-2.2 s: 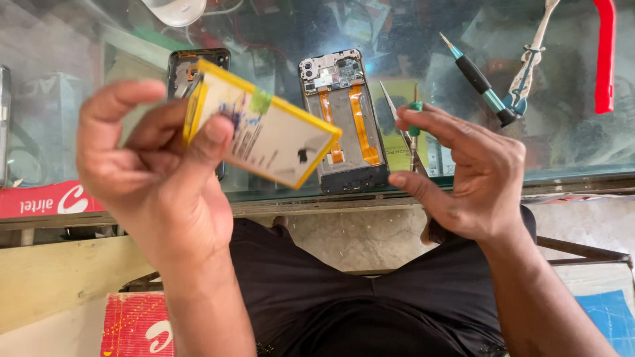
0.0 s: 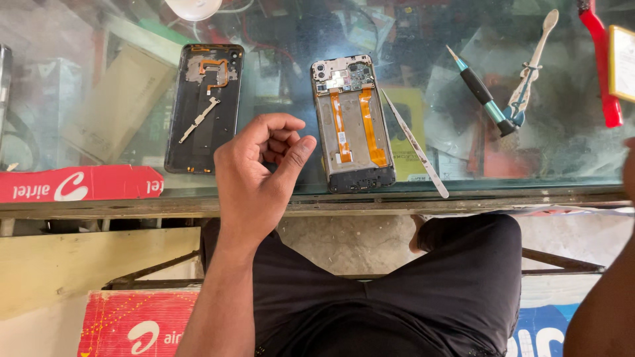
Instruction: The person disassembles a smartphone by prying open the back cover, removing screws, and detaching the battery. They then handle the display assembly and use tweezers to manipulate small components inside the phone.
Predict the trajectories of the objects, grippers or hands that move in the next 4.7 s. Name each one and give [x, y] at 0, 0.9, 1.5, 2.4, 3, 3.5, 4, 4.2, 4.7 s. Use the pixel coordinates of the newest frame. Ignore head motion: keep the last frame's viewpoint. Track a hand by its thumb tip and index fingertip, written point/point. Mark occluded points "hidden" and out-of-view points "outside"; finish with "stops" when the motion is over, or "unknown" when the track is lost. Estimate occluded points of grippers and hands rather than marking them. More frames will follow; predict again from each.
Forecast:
phone chassis with circuit board: [352, 123] [350, 123] [353, 122] [340, 119] [346, 81] [361, 75] [370, 73] [374, 74] [385, 72]
display panel with orange flex cable: hidden hidden hidden hidden [336, 81] [349, 77] [339, 76] [340, 77] [330, 88]
left hand: [312, 139]/[301, 127] [329, 103]/[329, 75] [340, 110]/[339, 107] [317, 150]/[297, 104] [340, 145]/[326, 89] [361, 169]/[345, 109] [329, 168]/[333, 120] [346, 164]/[341, 134] [302, 139]/[301, 121]

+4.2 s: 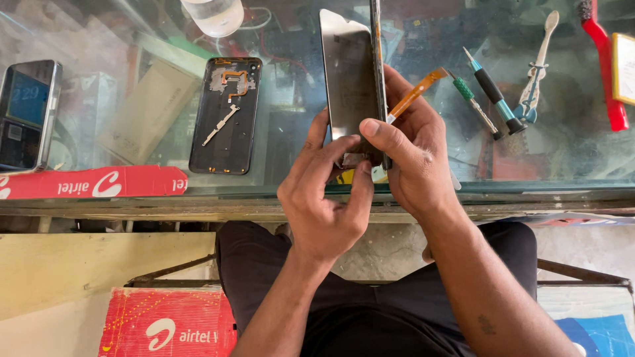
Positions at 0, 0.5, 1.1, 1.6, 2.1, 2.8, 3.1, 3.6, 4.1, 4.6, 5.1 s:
phone chassis with circuit board: [379, 81] [389, 79] [354, 93] [355, 123] [369, 158] stops
display panel with orange flex cable: [349, 85] [340, 95] [253, 116] [277, 130] [370, 47] [378, 65] [380, 65] [374, 72] [371, 71] stops
left hand: [355, 167]/[350, 138] [313, 143]/[312, 126] [232, 164]/[221, 154] [254, 172]/[242, 163] [325, 103]/[325, 79] [347, 141]/[354, 125] [349, 145]/[354, 141] [352, 144]/[352, 113] [362, 151]/[354, 110] [343, 145]/[350, 111] [347, 138]/[348, 111]
right hand: [372, 127]/[373, 66] [377, 124]/[389, 62] [327, 145]/[370, 90] [339, 176]/[367, 130] [380, 117]/[388, 64] [404, 107]/[412, 66] [399, 110]/[417, 64] [383, 138]/[416, 58] [380, 147]/[396, 84] [396, 144]/[400, 88] [405, 127]/[404, 86]

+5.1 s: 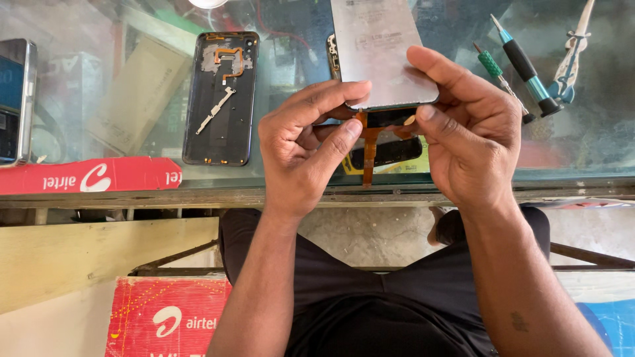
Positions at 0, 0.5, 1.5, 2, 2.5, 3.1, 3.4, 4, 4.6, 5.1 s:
display panel with orange flex cable: [380, 45] [379, 50] [379, 49] [364, 52] [363, 55] [361, 56] [364, 58] [365, 55] [308, 53] [321, 61]
slim pointed metal tool: [431, 91] [431, 91] [431, 91] [431, 91] [431, 91] [431, 91] [431, 91] [431, 91] [446, 117] [486, 145]
left hand: [355, 123]/[357, 93] [356, 118]/[355, 91] [385, 134]/[341, 54] [374, 132]/[336, 50] [367, 140]/[336, 48] [352, 136]/[327, 48] [359, 153]/[335, 43] [363, 146]/[336, 43] [320, 108]/[292, 61] [314, 113]/[303, 59]
right hand: [421, 109]/[420, 62] [419, 102]/[418, 56] [398, 127]/[417, 61] [377, 142]/[390, 80] [375, 151]/[385, 92] [380, 146]/[387, 90] [382, 150]/[393, 89] [383, 145]/[394, 84] [442, 138]/[445, 115] [509, 166]/[505, 158]

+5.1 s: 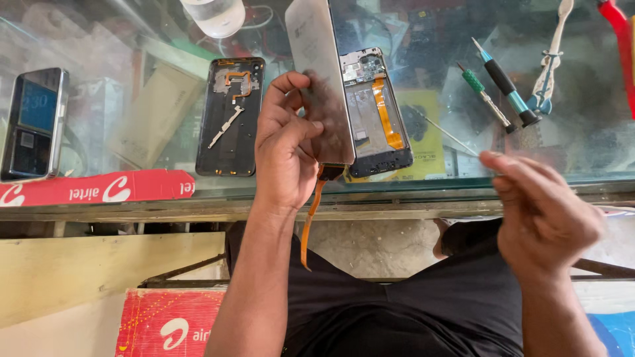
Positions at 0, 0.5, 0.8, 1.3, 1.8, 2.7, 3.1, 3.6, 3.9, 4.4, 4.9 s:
display panel with orange flex cable: [320, 81] [325, 77] [324, 77] [316, 73] [312, 72] [329, 72] [308, 70] stops
slim pointed metal tool: [476, 155] [475, 148] [474, 144] [472, 135] [442, 163] [451, 144] [457, 168] [447, 165] [446, 170] [460, 146] [460, 149]
left hand: [315, 128]/[305, 80] [318, 128]/[309, 81] [318, 129]/[308, 81] [329, 127]/[300, 76] [331, 129]/[292, 77] [371, 131]/[316, 69] [355, 121]/[296, 63] [355, 125]/[292, 65] [356, 127]/[291, 64] [362, 131]/[292, 67] [362, 131]/[290, 68]
right hand: [500, 174]/[496, 167] [553, 295]/[544, 285] outside [445, 125]/[428, 114] [392, 138]/[389, 136] [414, 130]/[398, 132] [407, 141]/[408, 145] [395, 138]/[400, 141] [391, 140]/[397, 144] [398, 129]/[399, 135] [401, 129]/[403, 135]

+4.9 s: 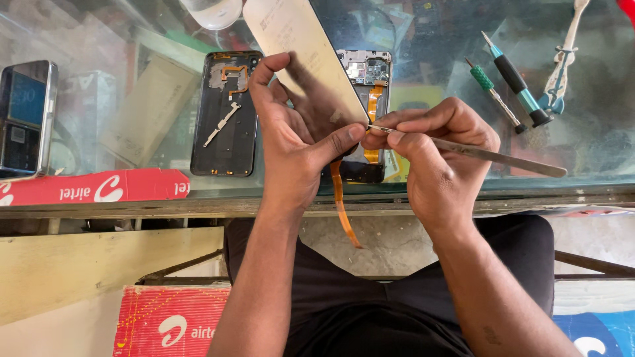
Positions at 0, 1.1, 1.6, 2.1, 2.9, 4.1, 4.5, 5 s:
display panel with orange flex cable: [305, 64] [300, 62] [294, 60] [296, 62] [296, 62] [285, 64] [290, 62] [305, 63]
slim pointed metal tool: [467, 150] [467, 141] [453, 170] [462, 154] [460, 120] [444, 155] [446, 162] [449, 166]
left hand: [364, 129]/[289, 62] [364, 129]/[285, 65] [361, 127]/[282, 66] [362, 128]/[280, 67] [365, 133]/[281, 66] [343, 137]/[272, 70] [355, 142]/[279, 74] [367, 145]/[290, 77]
right hand: [404, 127]/[407, 133] [403, 121]/[404, 126] [391, 128]/[398, 137] [401, 127]/[399, 136] [400, 112]/[402, 121] [370, 149]/[379, 148] [375, 141]/[386, 142] [377, 137]/[386, 136]

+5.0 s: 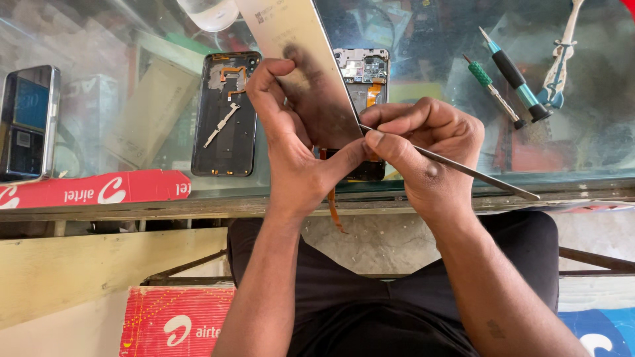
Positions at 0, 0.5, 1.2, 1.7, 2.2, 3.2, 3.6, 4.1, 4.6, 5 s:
display panel with orange flex cable: [303, 62] [286, 63] [298, 64] [293, 65] [290, 65] [288, 66] [286, 64] [282, 65] stops
slim pointed metal tool: [449, 163] [437, 187] [432, 187] [433, 189] [431, 192] [421, 196] [418, 195] [468, 184] [439, 166] [440, 156]
left hand: [367, 144]/[288, 77] [348, 139]/[274, 71] [345, 141]/[280, 68] [344, 144]/[280, 73] [337, 147]/[281, 81] [339, 148]/[290, 89] [334, 146]/[286, 90] [340, 142]/[282, 92] [341, 141]/[279, 92] [342, 139]/[281, 99]
right hand: [377, 135]/[386, 134] [363, 148]/[362, 123] [355, 153]/[358, 127] [351, 158]/[353, 132] [351, 160]/[352, 134] [348, 164]/[346, 136] [354, 157]/[348, 132] [415, 153]/[417, 141] [392, 150]/[388, 135] [386, 143]/[382, 134]

